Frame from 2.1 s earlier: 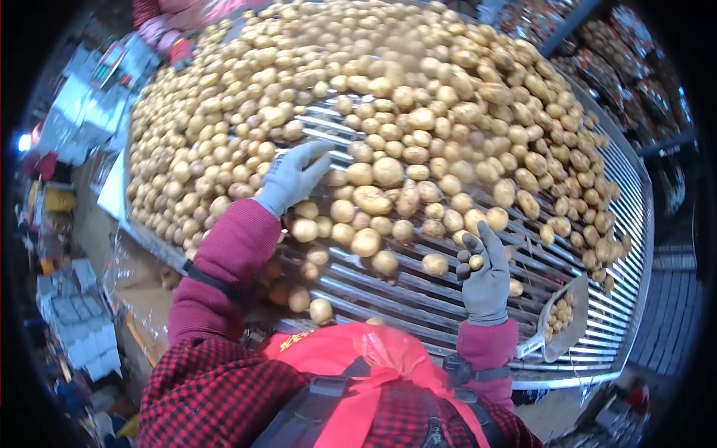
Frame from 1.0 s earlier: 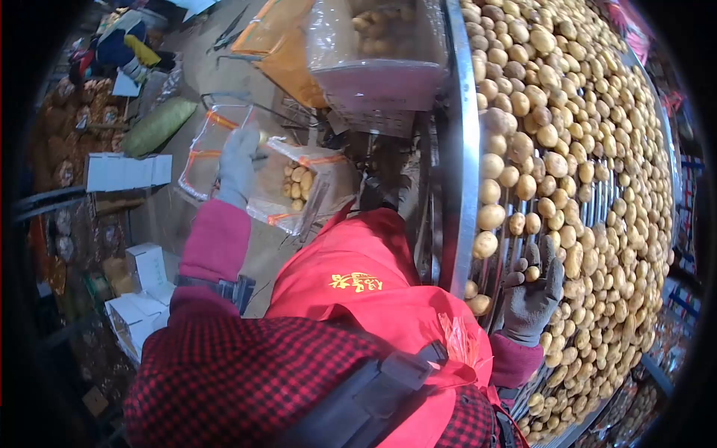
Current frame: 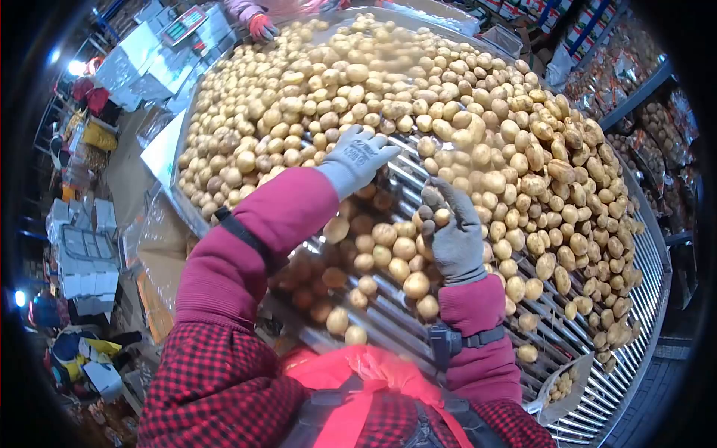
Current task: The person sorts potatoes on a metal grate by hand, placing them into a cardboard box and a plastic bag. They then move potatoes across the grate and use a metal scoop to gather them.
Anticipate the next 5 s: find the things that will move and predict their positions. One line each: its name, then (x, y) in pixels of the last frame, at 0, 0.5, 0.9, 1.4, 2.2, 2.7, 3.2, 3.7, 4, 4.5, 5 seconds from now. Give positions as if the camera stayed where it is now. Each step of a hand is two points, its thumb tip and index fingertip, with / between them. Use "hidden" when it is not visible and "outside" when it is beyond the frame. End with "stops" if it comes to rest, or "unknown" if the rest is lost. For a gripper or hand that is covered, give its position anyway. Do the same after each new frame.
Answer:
handful of small potatoes: (441, 217) (431, 206) (447, 199) (438, 206) (436, 203) (436, 208) (433, 209) (439, 203) stops
left hand: (371, 162)/(395, 150) (380, 139)/(386, 137) (436, 159)/(450, 140) (365, 84)/(364, 71) (415, 164)/(416, 139) (399, 90)/(408, 81) (408, 99)/(410, 91) (389, 108)/(404, 98) (383, 118)/(392, 105) (390, 126)/(397, 112) (428, 230)/(454, 204)
right hand: (441, 211)/(440, 183) (435, 194)/(429, 176) (462, 185)/(440, 170) (451, 190)/(429, 180) (445, 189)/(427, 177) (449, 194)/(428, 185) (431, 202)/(426, 178) (426, 204)/(434, 172) (428, 199)/(432, 169) (427, 210)/(437, 171) (458, 189)/(435, 170)

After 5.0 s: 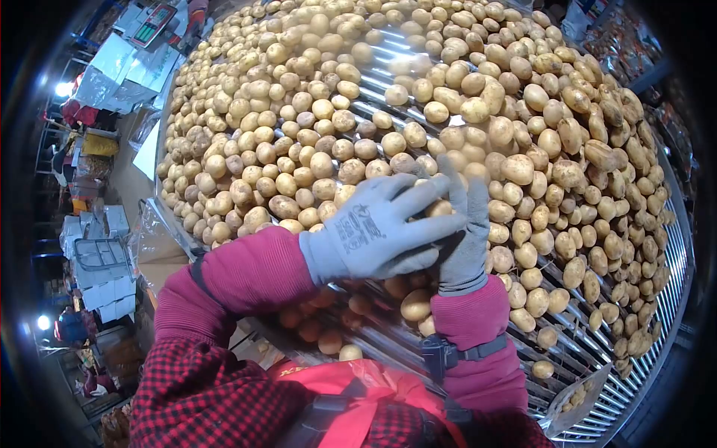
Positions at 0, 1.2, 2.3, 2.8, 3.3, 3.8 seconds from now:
handful of small potatoes: (439, 208) (440, 224) stops
left hand: (427, 253)/(463, 220) (312, 47)/(288, 26) (348, 224)/(341, 164) (257, 237)/(222, 195) (298, 98)/(292, 74) (296, 195)/(299, 160)
right hand: (470, 193)/(438, 162) (472, 185)/(436, 168) (429, 212)/(448, 168) (418, 215)/(447, 165) (463, 197)/(436, 168) (463, 189)/(439, 163)

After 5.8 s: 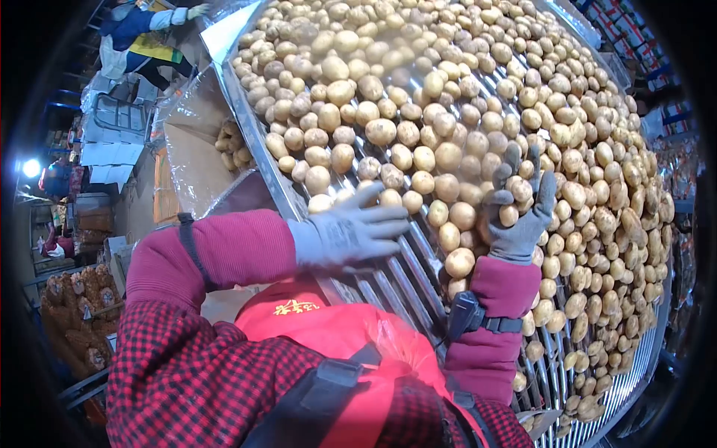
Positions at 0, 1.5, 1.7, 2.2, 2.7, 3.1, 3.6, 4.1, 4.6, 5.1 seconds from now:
handful of small potatoes: (516, 192) (549, 213) (542, 212) (533, 211) (533, 212) (534, 209) (524, 206) (535, 207) (534, 212) (529, 210)
large oval potato: hidden (558, 116) (558, 116) (520, 92) (471, 68) (274, 120) (219, 174) hidden hidden hidden
long yellow potato: hidden (544, 104) (544, 104) (504, 101) (464, 101) (345, 129) stops
oval yellow potato: hidden (504, 94) (450, 65) hidden hidden hidden hidden hidden hidden hidden
left hand: (370, 269)/(397, 252) (507, 106)/(518, 91) (448, 67)/(444, 48) (529, 121)/(550, 124) (477, 74)/(475, 61) (269, 111)/(289, 95) (234, 188)/(228, 145) (468, 106)/(490, 79) (434, 123)/(446, 109) (456, 38)/(466, 33)
right hand: (538, 182)/(535, 155) (559, 204)/(564, 179) (557, 203)/(558, 176) (564, 202)/(548, 171) (566, 202)/(549, 171) (563, 198)/(549, 162) (555, 191)/(540, 161) (566, 199)/(555, 167) (567, 198)/(547, 165) (559, 200)/(549, 172)

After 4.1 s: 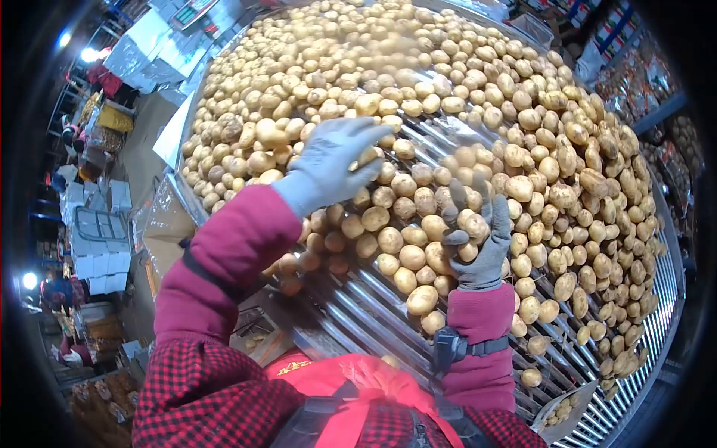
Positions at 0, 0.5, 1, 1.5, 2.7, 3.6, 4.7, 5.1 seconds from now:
left hand: (372, 163)/(383, 128) (352, 187)/(360, 169) (353, 91)/(361, 81) (399, 129)/(412, 110) (448, 97)/(456, 94) (508, 135)/(515, 123) (489, 121)/(490, 102) (491, 108)/(487, 101)
right hand: (502, 204)/(480, 177) (502, 202)/(472, 179) (496, 207)/(479, 184) (490, 205)/(467, 185) (487, 205)/(461, 186) (517, 208)/(488, 186) (498, 205)/(470, 187) (496, 202)/(468, 185)

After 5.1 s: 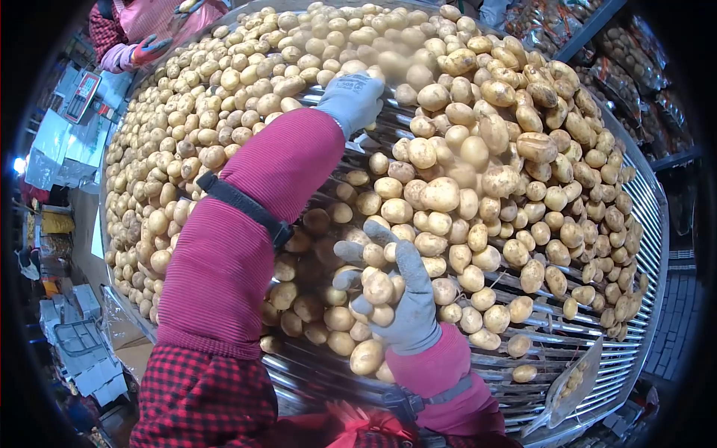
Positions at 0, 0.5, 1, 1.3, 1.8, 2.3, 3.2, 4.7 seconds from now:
handful of small potatoes: (379, 287) (376, 287) (374, 286) (371, 288) (376, 277) (396, 293) (435, 284) (571, 389)
left hand: (380, 102)/(374, 94) (388, 120)/(377, 99) (383, 134)/(387, 107) (387, 129)/(387, 116) (355, 145)/(358, 135) (417, 324)/(429, 289) (336, 182)/(358, 161) (526, 359)/(558, 345)
right hand: (405, 243)/(365, 228) (404, 244)/(360, 229) (394, 249)/(358, 232) (394, 246)/(353, 232) (386, 269)/(374, 229) (405, 267)/(386, 232) (478, 254)/(438, 226) (588, 406)/(605, 391)

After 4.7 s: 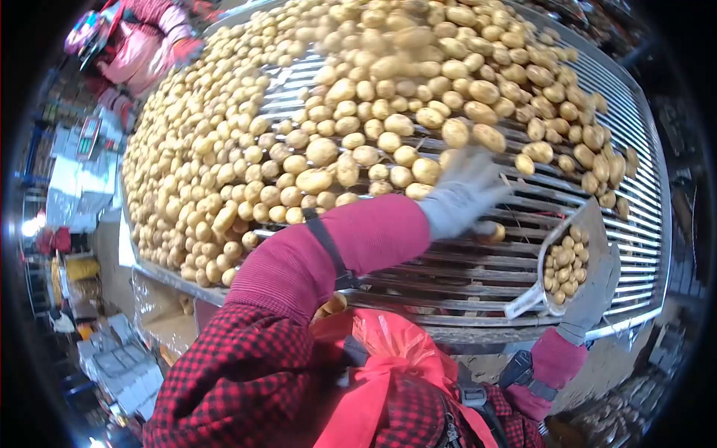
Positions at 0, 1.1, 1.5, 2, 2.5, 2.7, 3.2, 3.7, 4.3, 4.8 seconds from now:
small round potato: hidden hidden hidden hidden (332, 141) (332, 141) (345, 140) (349, 147) (372, 185) (382, 186)
small round potato: hidden hidden hidden hidden hidden hidden hidden hidden (340, 195) (377, 206)
left hand: (482, 213)/(507, 186) (234, 155)/(235, 136) (275, 125)/(278, 118) (325, 152)/(315, 138) (315, 163)/(326, 156) (310, 167)/(317, 162) (341, 148)/(335, 138) (356, 155)/(358, 128) (337, 195)/(340, 157) (258, 133)/(256, 116)
right hand: (590, 264)/(606, 244) (281, 176)/(279, 153) (307, 230)/(299, 203) (334, 215)/(329, 195) (406, 169)/(405, 149) (388, 171)/(382, 153) (396, 172)/(386, 164) (396, 160)/(373, 151) (387, 172)/(357, 169) (399, 171)/(367, 167)

